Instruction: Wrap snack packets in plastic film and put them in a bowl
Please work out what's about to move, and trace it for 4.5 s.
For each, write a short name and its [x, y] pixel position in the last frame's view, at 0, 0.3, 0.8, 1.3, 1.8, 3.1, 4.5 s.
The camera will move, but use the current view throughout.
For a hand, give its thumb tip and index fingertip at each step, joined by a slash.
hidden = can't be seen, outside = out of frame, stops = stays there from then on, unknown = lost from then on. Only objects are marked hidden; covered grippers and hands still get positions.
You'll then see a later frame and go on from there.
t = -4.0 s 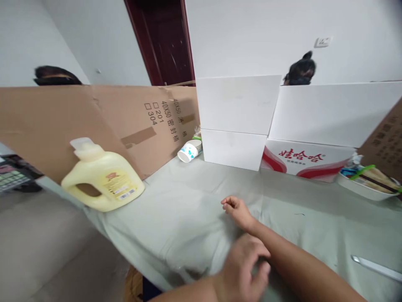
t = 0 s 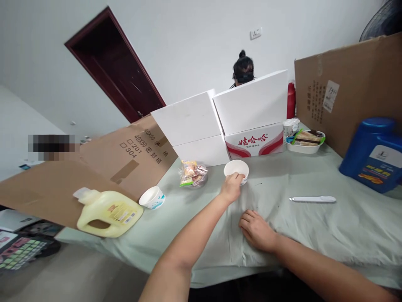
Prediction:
white paper bowl with blue pattern: [236, 172] [256, 166] [267, 163] stops
clear plastic bowl: [195, 180] [195, 180] [198, 179] [202, 190] [198, 189] [237, 164] [241, 167]
bunch of yellow and pink snack packets: [191, 172] [191, 172] [192, 169] [195, 181] [189, 188] [200, 196] [200, 200]
blue and white snack packet: hidden hidden hidden hidden [205, 175] [213, 178] [213, 178]
white utility knife: [313, 199] [313, 199] [313, 199] [313, 199] [313, 199] [313, 199] [267, 202]
left hand: [238, 182]/[245, 178] [254, 173]/[254, 165] [204, 173]/[194, 165] [209, 193]/[196, 178] [204, 195]/[186, 185] [207, 195]/[193, 189] [241, 203]/[241, 196]

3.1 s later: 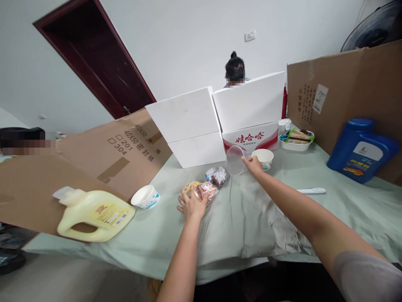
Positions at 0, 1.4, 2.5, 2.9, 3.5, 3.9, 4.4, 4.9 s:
red snack packet: hidden [250, 203] [260, 200] [262, 203] [266, 209] [272, 210] [266, 210] [264, 214]
clear plastic film: hidden [253, 204] [249, 197] [256, 201] [265, 207] [263, 207] [262, 212] [258, 216]
white utility knife: [310, 191] [268, 193] [297, 188] stops
left hand: [207, 192]/[192, 186] [241, 198]/[241, 191] [226, 192]/[223, 194] [252, 212]/[254, 211] [248, 212]/[251, 215] [256, 215]/[263, 211] [253, 213]/[258, 211] [262, 233]/[262, 237]
right hand: [241, 158]/[247, 161] [276, 197]/[266, 194] [282, 198]/[280, 199] [273, 206]/[271, 206] [282, 187]/[279, 188] [270, 201]/[268, 201] [267, 221]/[258, 200] [267, 224]/[259, 203]

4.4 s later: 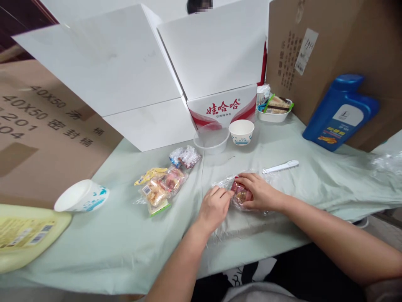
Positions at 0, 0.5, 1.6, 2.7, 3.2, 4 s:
red snack packet: [242, 192] [240, 196] [212, 125] [212, 141] stops
clear plastic film: [237, 195] [233, 200] [247, 203] [237, 211] [235, 202] [230, 189]
left hand: [227, 197]/[234, 193] [237, 220]/[238, 225] [220, 201]/[216, 198] [223, 201]/[222, 185] [221, 210]/[212, 184] [219, 216]/[218, 216]
right hand: [243, 203]/[234, 181] [243, 206]/[234, 185] [214, 132]/[214, 119] [236, 201]/[232, 185] [249, 177]/[252, 162] [252, 174]/[256, 173]

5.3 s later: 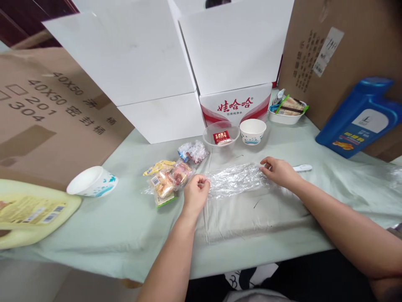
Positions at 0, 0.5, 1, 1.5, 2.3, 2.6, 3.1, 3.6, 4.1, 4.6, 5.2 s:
clear plastic film: [236, 180] [236, 179] [234, 183] [233, 182] [241, 182] [240, 183] [238, 181] [236, 183] [235, 182] [237, 179] [239, 191]
left hand: [208, 180]/[205, 183] [204, 173]/[202, 179] [201, 180]/[202, 178] [200, 179]/[197, 173] [229, 193]/[230, 179] [217, 187]/[218, 180] [210, 200]/[215, 202] [206, 183]/[206, 185] [205, 181]/[203, 183] [205, 184]/[206, 185] [230, 211]/[233, 212]
right hand: [262, 168]/[261, 165] [266, 162]/[262, 159] [262, 164]/[263, 165] [260, 166]/[262, 166] [260, 195]/[254, 188] [273, 196]/[267, 191] [274, 186]/[270, 188] [267, 175]/[264, 176] [263, 173]/[262, 173] [267, 169]/[267, 169] [260, 183]/[254, 182]

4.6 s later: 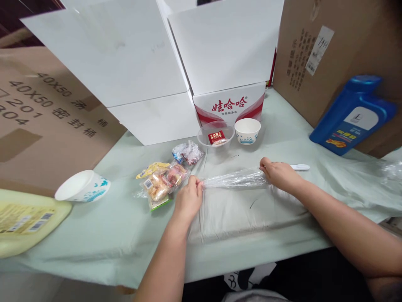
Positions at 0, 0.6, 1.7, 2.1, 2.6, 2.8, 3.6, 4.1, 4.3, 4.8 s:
clear plastic film: [232, 180] [234, 192] [231, 193] [231, 189] [233, 188] [240, 188] [247, 200] [239, 192] [237, 188] [242, 199]
left hand: [200, 186]/[201, 187] [225, 213]/[228, 213] [199, 213]/[201, 213] [194, 195]/[198, 195] [196, 183]/[194, 179] [221, 192]/[221, 185] [244, 230]/[256, 219] [239, 217]/[244, 212] [225, 199]/[231, 195] [233, 207]/[244, 207]
right hand: [262, 168]/[262, 169] [255, 183]/[249, 182] [272, 205]/[269, 209] [269, 189]/[268, 191] [266, 183]/[266, 179] [268, 184]/[266, 185] [246, 169]/[240, 168] [251, 227]/[234, 201] [244, 214]/[236, 204] [247, 196]/[240, 195]

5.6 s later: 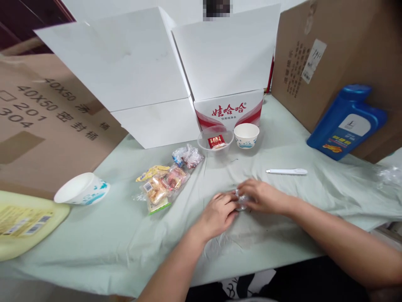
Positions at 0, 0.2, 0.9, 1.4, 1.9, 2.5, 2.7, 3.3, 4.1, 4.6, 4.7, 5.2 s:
dark red-brown snack packet: [193, 157] [193, 157] [187, 158] [203, 171] [231, 190] [233, 190] [233, 194] [225, 191] [221, 191] [227, 193] [227, 193] [228, 188]
clear plastic film: [193, 154] [193, 154] [187, 156] [203, 169] [231, 188] [233, 186] [233, 191] [223, 189] [216, 192] [231, 219] stops
white utility knife: [286, 171] [286, 171] [286, 171] [286, 171] [275, 171] [283, 179] [291, 187] stops
left hand: [236, 211]/[243, 209] [226, 199]/[230, 199] [226, 199]/[229, 200] [212, 193]/[215, 190] [222, 194]/[226, 187] [227, 197]/[226, 187] [226, 195]/[227, 192] [190, 185]/[186, 185] [231, 225]/[236, 227] [216, 205]/[216, 192] [219, 204]/[218, 184] [225, 206]/[219, 180]
right hand: [247, 198]/[241, 197] [246, 203]/[241, 208] [196, 162]/[186, 150] [211, 176]/[203, 169] [274, 173]/[270, 170] [265, 176]/[262, 176] [244, 193]/[240, 178] [257, 174]/[255, 172] [243, 213]/[233, 201] [244, 197]/[242, 180] [242, 195]/[237, 174] [235, 193]/[228, 181]

